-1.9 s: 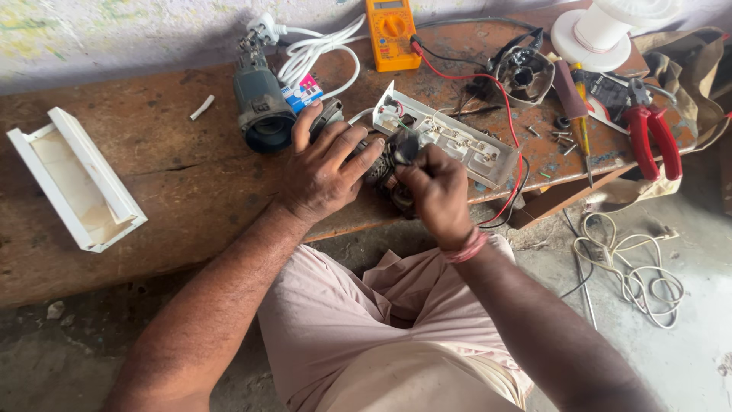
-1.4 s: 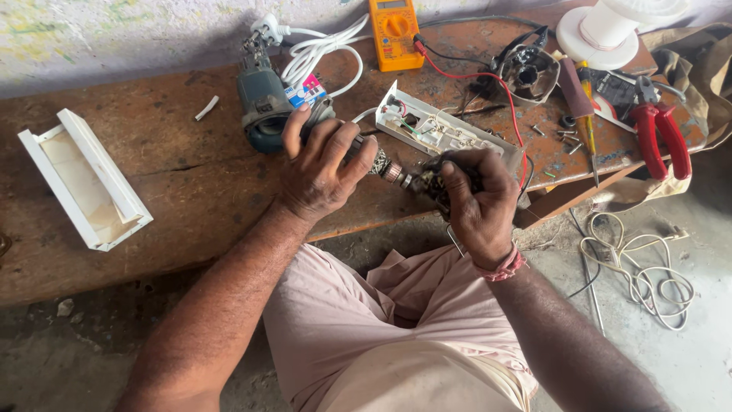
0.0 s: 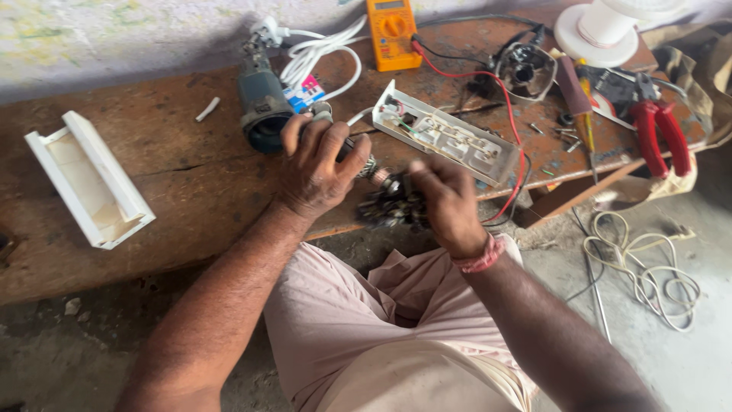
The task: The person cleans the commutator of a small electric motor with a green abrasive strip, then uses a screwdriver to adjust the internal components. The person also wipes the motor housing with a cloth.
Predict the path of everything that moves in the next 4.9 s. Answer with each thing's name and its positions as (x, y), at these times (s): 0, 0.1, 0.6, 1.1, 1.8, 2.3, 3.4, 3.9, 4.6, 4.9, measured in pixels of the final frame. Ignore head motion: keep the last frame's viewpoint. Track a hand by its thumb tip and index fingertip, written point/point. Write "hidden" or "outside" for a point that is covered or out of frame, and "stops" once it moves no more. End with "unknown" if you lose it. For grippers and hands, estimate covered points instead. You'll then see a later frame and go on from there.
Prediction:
motor armature with gear plate: (352, 152) (351, 151) (354, 150) (354, 136) (343, 140) stops
dark patterned cloth: (398, 204) (419, 184) (395, 188) (408, 182) (441, 162) (393, 158) (447, 146) (390, 171) (391, 174) (401, 181)
left hand: (359, 150)/(364, 140) (360, 146)/(364, 140) (370, 148)/(375, 132) (369, 145)/(366, 151) (345, 140)/(352, 125) (344, 138)/(350, 126) (338, 137)/(352, 126) (344, 137)/(348, 127) (348, 139)/(353, 128) (341, 136)/(353, 125)
right hand: (416, 163)/(412, 180) (438, 152)/(431, 166) (387, 181)/(398, 177) (396, 175)/(411, 175) (446, 163)/(457, 151) (382, 165)/(389, 162) (440, 156)/(446, 155) (379, 176)/(390, 175) (381, 173)/(387, 169) (393, 158)/(394, 159)

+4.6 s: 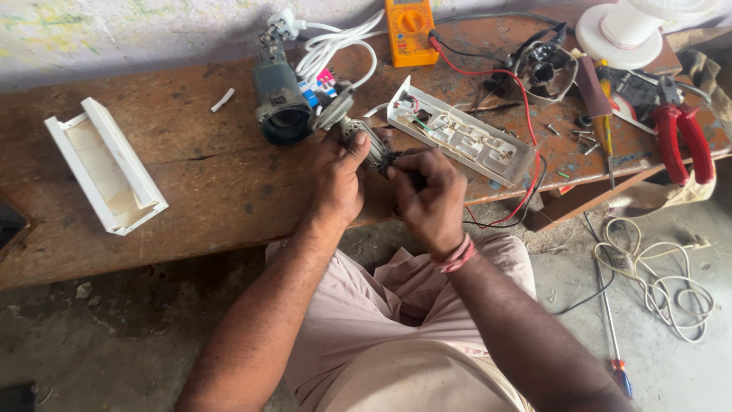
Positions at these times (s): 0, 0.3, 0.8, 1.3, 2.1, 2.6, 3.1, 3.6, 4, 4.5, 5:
dark patterned cloth: (403, 169) (412, 177) (674, 50) (610, 52) stops
yellow tester screwdriver: (604, 121) (604, 121) (604, 121) (608, 119) (696, 53) (470, 187) (475, 202) (465, 206) (468, 213) stops
left hand: (361, 132)/(366, 121) (354, 129)/(366, 118) (360, 131)/(368, 121) (366, 129)/(375, 121) (375, 121)/(374, 122) (356, 118)/(366, 111) (365, 118)/(372, 113) stops
right hand: (393, 168)/(399, 164) (405, 152)/(406, 154) (690, 17)/outside (603, 137)/(629, 128) (677, 81)/(657, 90) (425, 170)/(427, 162) (400, 176)/(402, 169) (392, 177)/(395, 171) (397, 181)/(398, 175) (394, 181)/(396, 174) (398, 185)/(400, 180)

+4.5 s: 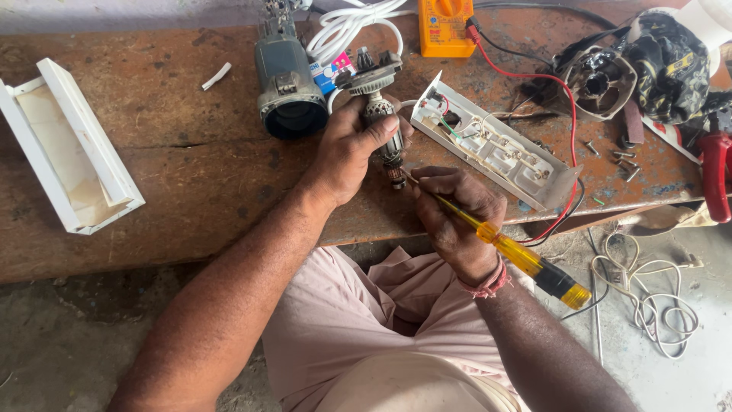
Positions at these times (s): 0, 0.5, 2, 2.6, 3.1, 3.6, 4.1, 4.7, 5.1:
motor armature with gear plate: (381, 119) (383, 120) (383, 118) (388, 116) (389, 115) (390, 114) stops
left hand: (395, 117)/(398, 108) (395, 119)/(396, 107) (403, 123)/(399, 115) (391, 119)/(402, 114) (394, 119)/(402, 110) (400, 121)/(402, 111) (405, 124)/(400, 108) (408, 124)/(400, 104) (417, 126)/(402, 106)

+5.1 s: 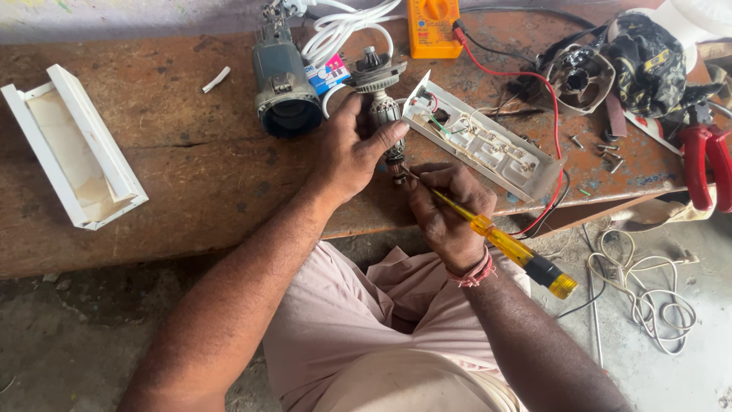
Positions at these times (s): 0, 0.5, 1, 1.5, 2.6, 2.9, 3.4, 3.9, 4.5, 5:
left hand: (404, 125)/(390, 107) (402, 125)/(390, 108) (403, 127)/(386, 106) (414, 133)/(389, 106) (415, 136)/(397, 116) (417, 138)/(397, 117) (414, 134)/(395, 115) (405, 121)/(385, 91) (390, 114)/(389, 93) (392, 116)/(390, 104)

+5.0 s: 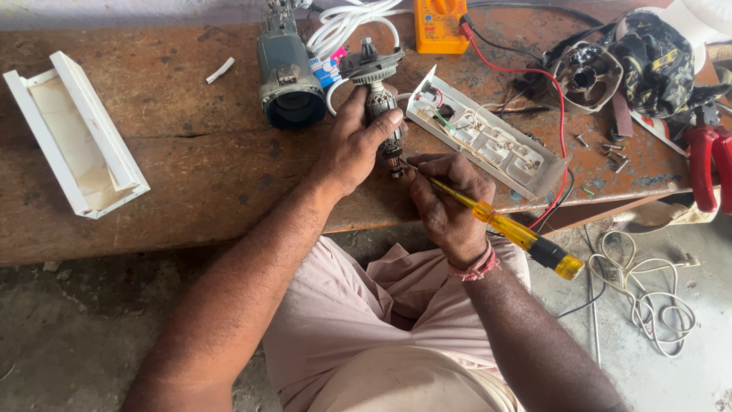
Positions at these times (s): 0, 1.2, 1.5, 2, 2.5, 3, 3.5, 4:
yellow tester screwdriver: (491, 216) (492, 223) (488, 228) (495, 225) (489, 229) (492, 228) (493, 229) (505, 225)
left hand: (399, 111)/(398, 99) (407, 116)/(398, 97) (409, 118)/(399, 97) (414, 122)/(400, 93) (418, 125)/(401, 91) (418, 127)/(401, 93) (418, 128)/(401, 94) (411, 122)/(400, 93)
right hand: (413, 173)/(424, 173) (415, 177)/(423, 176) (411, 179)/(425, 179) (419, 179)/(430, 180) (416, 180)/(426, 179) (417, 178)/(427, 179) (420, 181)/(426, 180) (425, 178)/(438, 181)

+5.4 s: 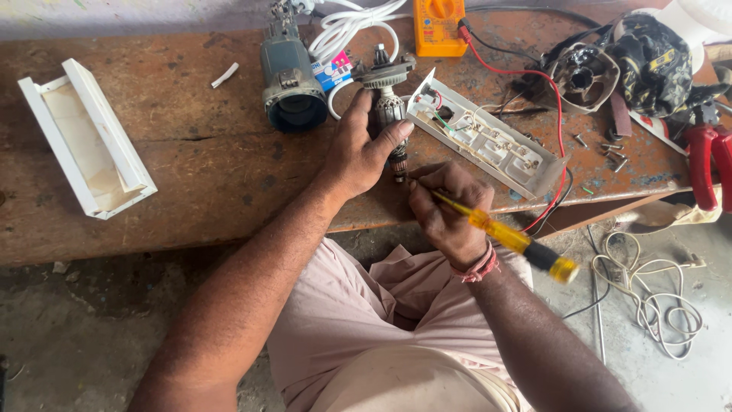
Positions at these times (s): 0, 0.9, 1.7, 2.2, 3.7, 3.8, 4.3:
yellow tester screwdriver: (487, 224) (495, 224) (494, 225) (494, 227) (505, 222) stops
left hand: (409, 124)/(395, 95) (416, 130)/(394, 95) (421, 132)/(395, 90) (420, 132)/(394, 91) (406, 123)/(398, 107) stops

